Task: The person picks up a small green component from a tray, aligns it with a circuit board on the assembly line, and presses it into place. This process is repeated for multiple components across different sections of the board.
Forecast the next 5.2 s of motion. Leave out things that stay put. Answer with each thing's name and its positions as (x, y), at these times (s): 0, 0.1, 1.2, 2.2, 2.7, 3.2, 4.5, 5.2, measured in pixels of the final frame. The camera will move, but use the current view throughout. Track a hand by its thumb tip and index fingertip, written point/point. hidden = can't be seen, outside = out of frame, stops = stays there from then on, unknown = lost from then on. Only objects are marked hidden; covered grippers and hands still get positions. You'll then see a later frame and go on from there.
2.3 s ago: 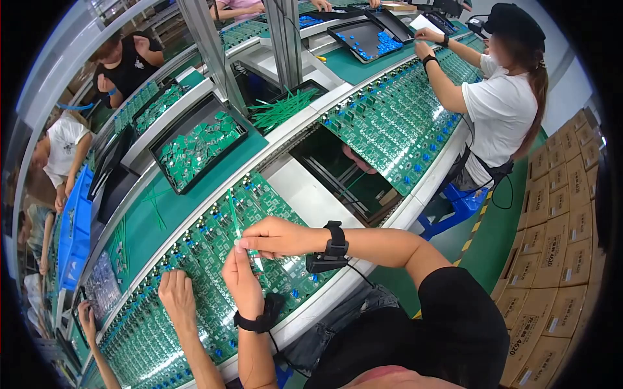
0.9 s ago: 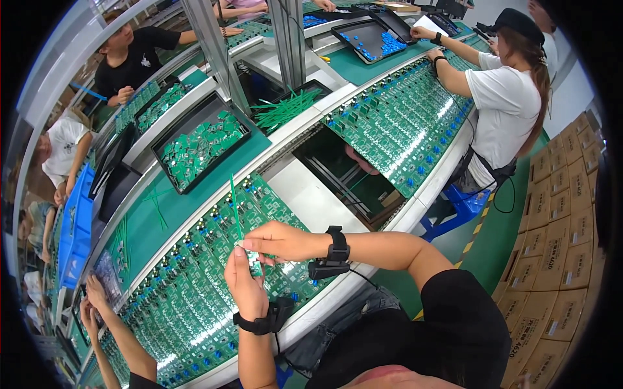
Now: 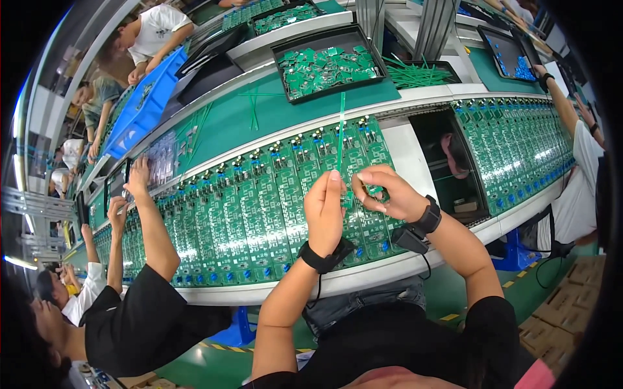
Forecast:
thin green circuit board edge strip: (341, 141) (338, 141) (280, 165) (351, 170) (347, 171) hidden hidden hidden
long green circuit board panel: (480, 156) (480, 156) (480, 156) (480, 156) (480, 156) (480, 156) (342, 159) (366, 150)
left hand: (331, 172)/(344, 190) (331, 171)/(343, 191) (278, 203)/(298, 227) (352, 194)/(364, 219) (347, 204)/(363, 213) (343, 242)/(357, 247) (260, 252)/(273, 255) (292, 222)/(305, 228)
right hand: (365, 177)/(363, 193) (365, 171)/(363, 190) (308, 223)/(319, 240) (346, 86)/(361, 91) (337, 148)/(345, 168) (400, 82)/(406, 97) (359, 155)/(375, 133) (387, 150)/(403, 130)

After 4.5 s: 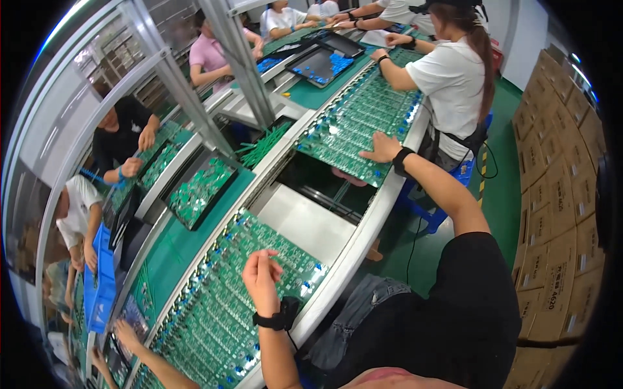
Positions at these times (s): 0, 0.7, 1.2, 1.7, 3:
long green circuit board panel: (343, 159) (367, 150) (369, 159) (367, 164) (398, 131)
left hand: (260, 252)/(274, 255) (293, 222)/(305, 227) (307, 211)/(319, 217) unknown
right hand: (359, 154)/(375, 133) (388, 150)/(404, 130) (392, 163)/(409, 140) (395, 171)/(410, 148) (419, 119)/(432, 116)

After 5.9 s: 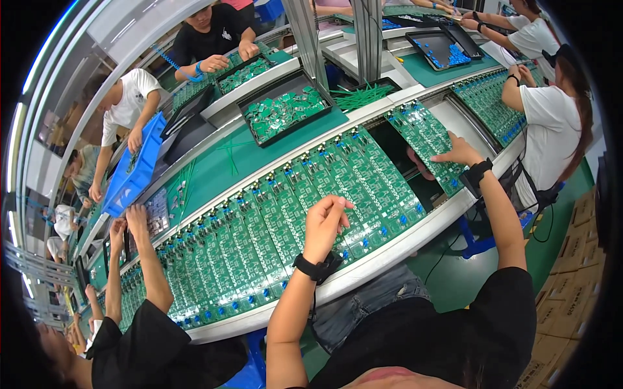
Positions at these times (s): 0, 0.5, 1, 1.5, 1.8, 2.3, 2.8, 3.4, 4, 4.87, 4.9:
long green circuit board panel: (427, 146) (419, 148) (410, 147) (403, 136) stops
small green component: hidden hidden hidden hidden (301, 102) (317, 86) (399, 114) (396, 120) (394, 118) hidden hidden
small green component: hidden hidden hidden hidden hidden hidden hidden hidden (272, 110) (338, 107) (340, 107)
right hand: (435, 159)/(450, 133) (426, 168)/(442, 135) (421, 163)/(426, 132) (305, 113)/(304, 107) (306, 113)/(306, 107) (316, 83)/(319, 85) (400, 115)/(398, 113) (399, 123)/(397, 119) (398, 124)/(396, 119) (379, 110)/(380, 105) (370, 110)/(371, 104)

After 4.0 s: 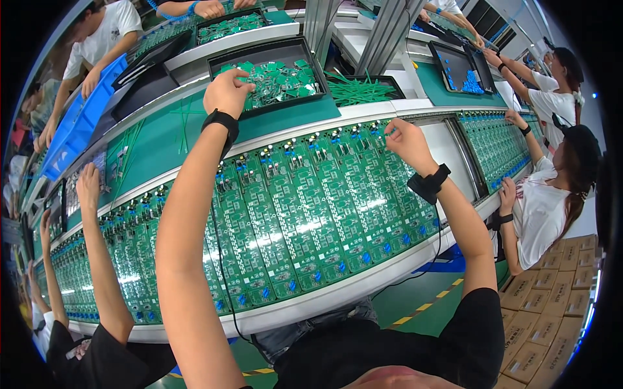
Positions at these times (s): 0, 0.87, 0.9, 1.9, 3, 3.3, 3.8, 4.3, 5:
small green component: (244, 81) (328, 104) (331, 104) (387, 134) (378, 135) hidden hidden hidden hidden
small green component: hidden hidden hidden hidden (302, 85) (339, 101) (391, 118) (420, 144) (401, 132)
left hand: (247, 87)/(242, 75) (320, 100)/(319, 96) (323, 102)/(322, 97) (265, 95)/(260, 88) (293, 84)/(294, 79) (332, 103)/(330, 97) (302, 96)/(299, 95) (267, 97)/(263, 92) (260, 87)/(259, 85)
right hand: (389, 141)/(389, 134) (375, 121)/(379, 115) (366, 119)/(369, 112) (392, 141)/(389, 128) (382, 139)/(379, 129) (365, 124)/(366, 109) (395, 126)/(391, 115) (417, 146)/(416, 141) (403, 135)/(405, 131)

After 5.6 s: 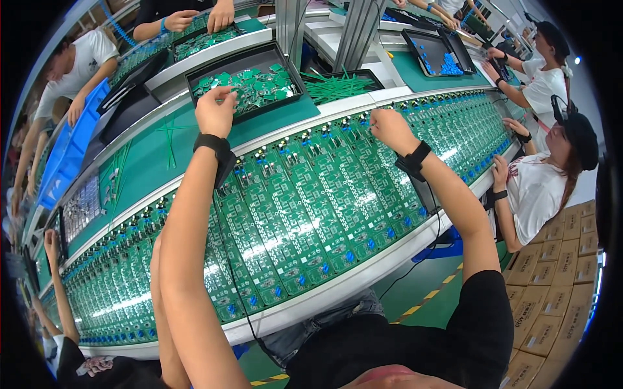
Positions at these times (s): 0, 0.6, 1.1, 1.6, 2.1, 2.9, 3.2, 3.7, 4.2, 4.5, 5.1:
long green circuit board panel: (391, 168) (391, 168) (391, 168) (391, 168) (391, 168) (391, 168) (391, 168) (391, 168) (391, 168) (391, 168) (418, 157)
small green component: (235, 95) (324, 106) (370, 120) (370, 128) (365, 127) hidden hidden hidden hidden hidden hidden
small green component: hidden (310, 98) (310, 124) (315, 134) (325, 133) (395, 118) (414, 121) (405, 118) (400, 117) (396, 114) hidden
small green component: hidden hidden hidden hidden hidden hidden hidden hidden hidden (241, 90) (258, 93)
left hand: (234, 93)/(232, 90) (310, 101)/(313, 103) (309, 127)/(312, 130) (315, 137)/(315, 136) (321, 139)/(323, 134) (292, 104)/(281, 107) (246, 100)/(234, 101) (246, 100)/(239, 100) (241, 92)/(235, 92) (242, 92)/(238, 87) (259, 90)/(255, 87)
right hand: (373, 126)/(375, 123) (329, 104)/(329, 97) (376, 130)/(374, 120) (374, 133)/(371, 124) (369, 130)/(365, 122) (403, 125)/(400, 119) (413, 123)/(413, 119) (405, 119)/(407, 115) (401, 120)/(401, 116) (397, 116)/(399, 113) (396, 117)/(397, 115)

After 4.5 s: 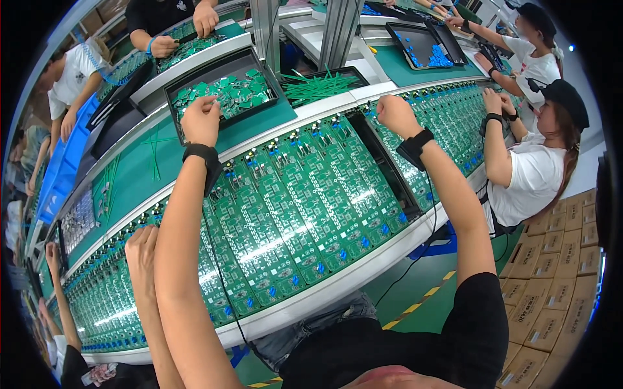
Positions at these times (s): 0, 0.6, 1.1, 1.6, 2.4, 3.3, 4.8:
long green circuit board panel: (399, 156) (400, 158) (389, 164) (384, 163) (400, 157) stops
small green component: (214, 101) (230, 104) (240, 109) (276, 116) (318, 117) (365, 124) (364, 117)
left hand: (215, 103)/(212, 98) (229, 101)/(227, 97) (238, 104)/(237, 101) (274, 112)/(274, 108) (321, 124)/(315, 118) (222, 116)/(215, 114) (217, 107)/(213, 104)
right hand: (380, 115)/(381, 111) (379, 116)/(380, 114) (363, 123)/(366, 121) (360, 119)/(363, 113) (327, 121)/(322, 112) (367, 127)/(367, 120) (368, 122)/(367, 117)

